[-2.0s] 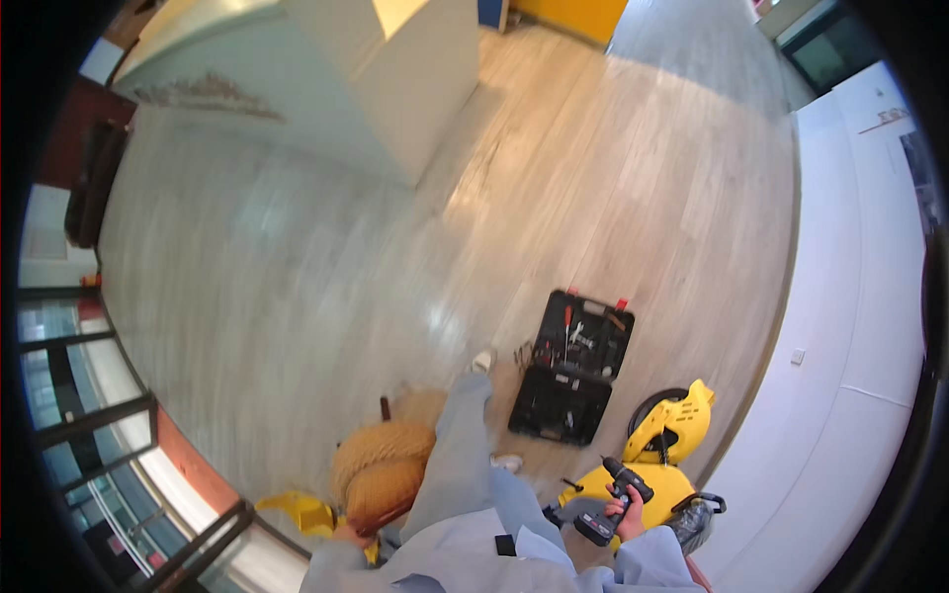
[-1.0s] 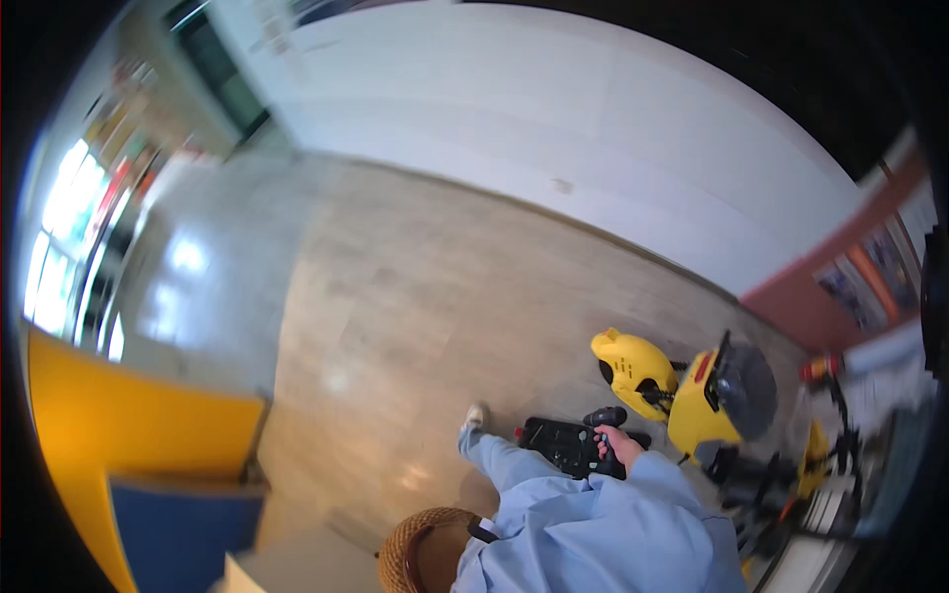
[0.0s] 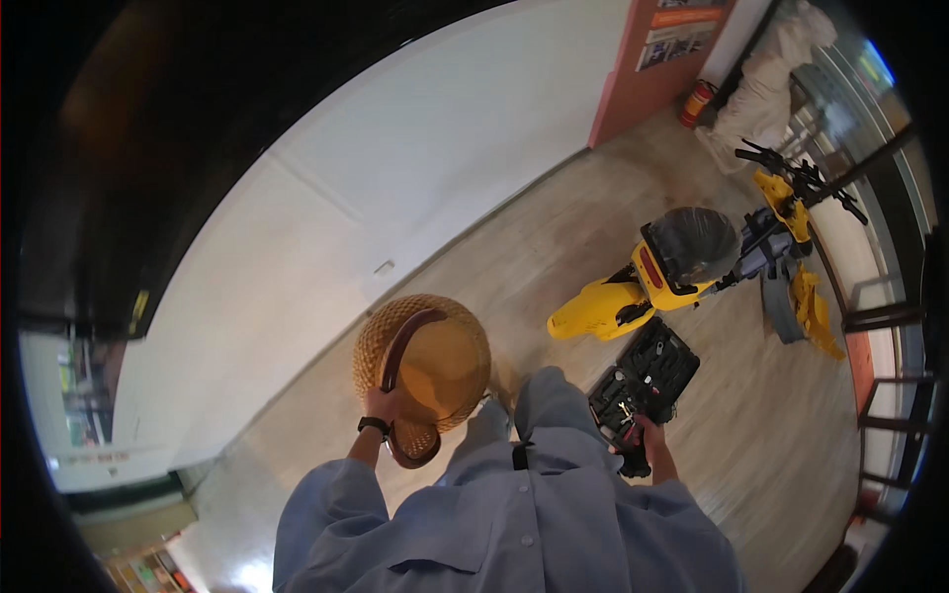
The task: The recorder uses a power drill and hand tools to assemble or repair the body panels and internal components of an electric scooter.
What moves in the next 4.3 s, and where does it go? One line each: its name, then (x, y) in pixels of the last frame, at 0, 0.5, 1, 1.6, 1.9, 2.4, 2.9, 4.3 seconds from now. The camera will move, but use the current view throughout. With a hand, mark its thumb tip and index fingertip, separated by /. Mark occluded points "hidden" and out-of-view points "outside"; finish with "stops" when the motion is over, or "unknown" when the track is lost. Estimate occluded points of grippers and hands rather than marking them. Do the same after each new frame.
wicker chair with dark wooden rim: (424, 368) (565, 181) (633, 138) (708, 143) (727, 134) (708, 127) (755, 135) (755, 135)
black cordless power drill: (633, 449) (610, 437) (601, 392) (663, 294) (698, 265) (689, 220) (683, 201) (692, 197)
left hand: (396, 389)/(396, 397) (516, 206)/(509, 212) (615, 154)/(610, 155) (678, 139)/(675, 135) (694, 130)/(690, 127) (678, 108)/(674, 101) (687, 129)/(684, 131) (745, 152)/(749, 178)
right hand: (636, 417)/(638, 418) (624, 408)/(624, 414) (602, 384)/(597, 391) (661, 279)/(662, 292) (695, 251)/(694, 268) (689, 209)/(683, 230) (682, 188)/(679, 206) (694, 191)/(693, 197)

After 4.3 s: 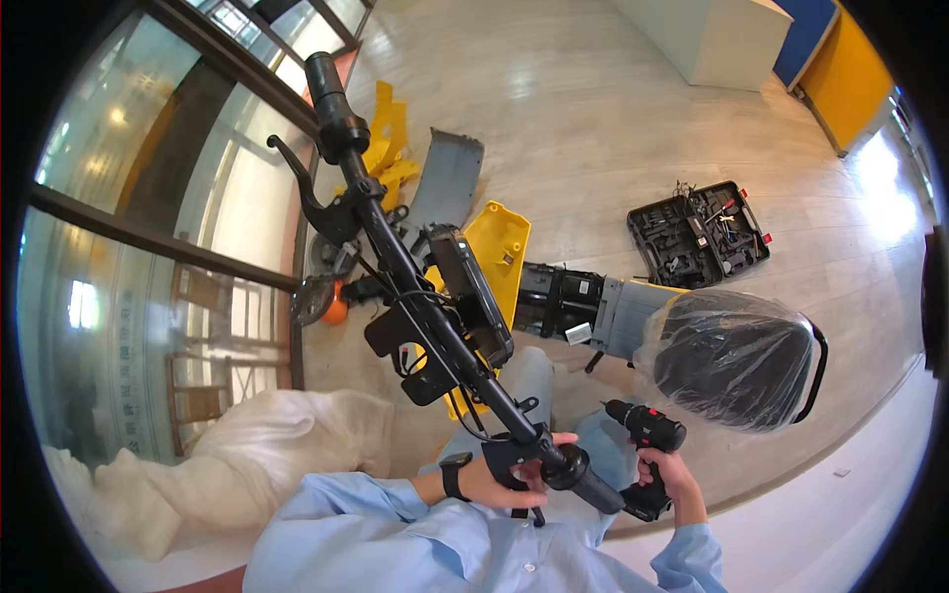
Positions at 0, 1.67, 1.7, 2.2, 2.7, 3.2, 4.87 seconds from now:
black cordless power drill: (648, 448) hidden hidden (627, 405) (635, 383) (629, 388) (616, 398)
black scooter brake lever: (528, 494) (528, 494) (528, 494) (528, 494) (528, 494) (528, 494) (607, 471)
left hand: (542, 502)/(571, 440) (570, 475)/(587, 464) (573, 474)/(590, 462) (530, 551)/(528, 547) (576, 519)/(656, 456) (582, 519)/(647, 472) (637, 504)/(644, 491)
right hand: (644, 456)/(634, 446) (653, 393)/(633, 385) (656, 400)/(636, 393) (643, 388)/(619, 385) (642, 398)/(614, 377) (649, 411)/(625, 388) (625, 404)/(602, 381)

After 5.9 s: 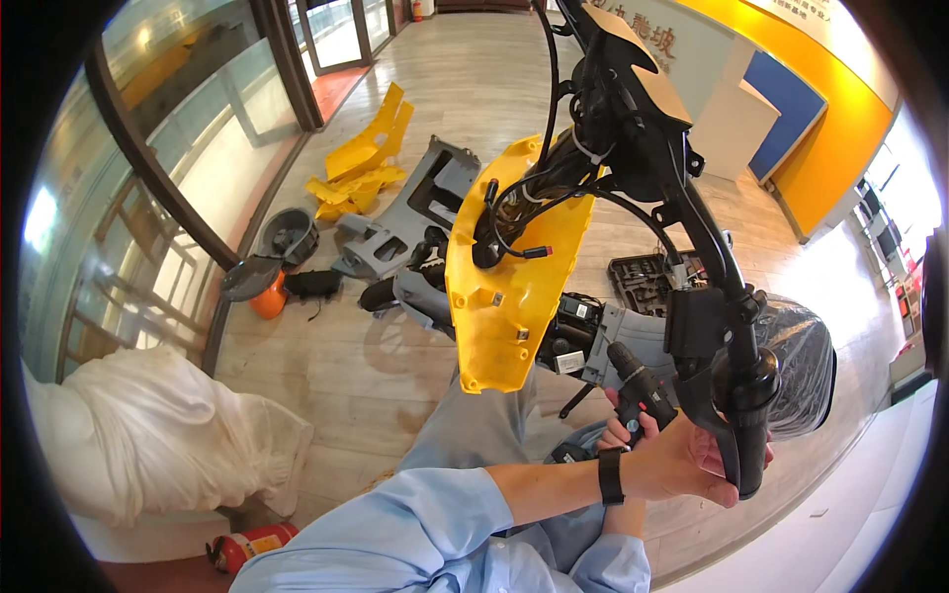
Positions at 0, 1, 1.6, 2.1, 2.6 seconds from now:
black cordless power drill: (635, 396) (629, 411) (635, 410) (635, 412) (595, 442)
black scooter brake lever: (724, 442) (689, 448) stops
left hand: (725, 508)/(766, 433) (548, 215)/(585, 222) (578, 193)/(591, 200) (550, 449)/(550, 459) (705, 506)/(769, 392)
right hand: (646, 414)/(610, 391) (648, 418)/(618, 396) (651, 416)/(619, 394) (649, 414)/(616, 393) (621, 390)/(612, 388)

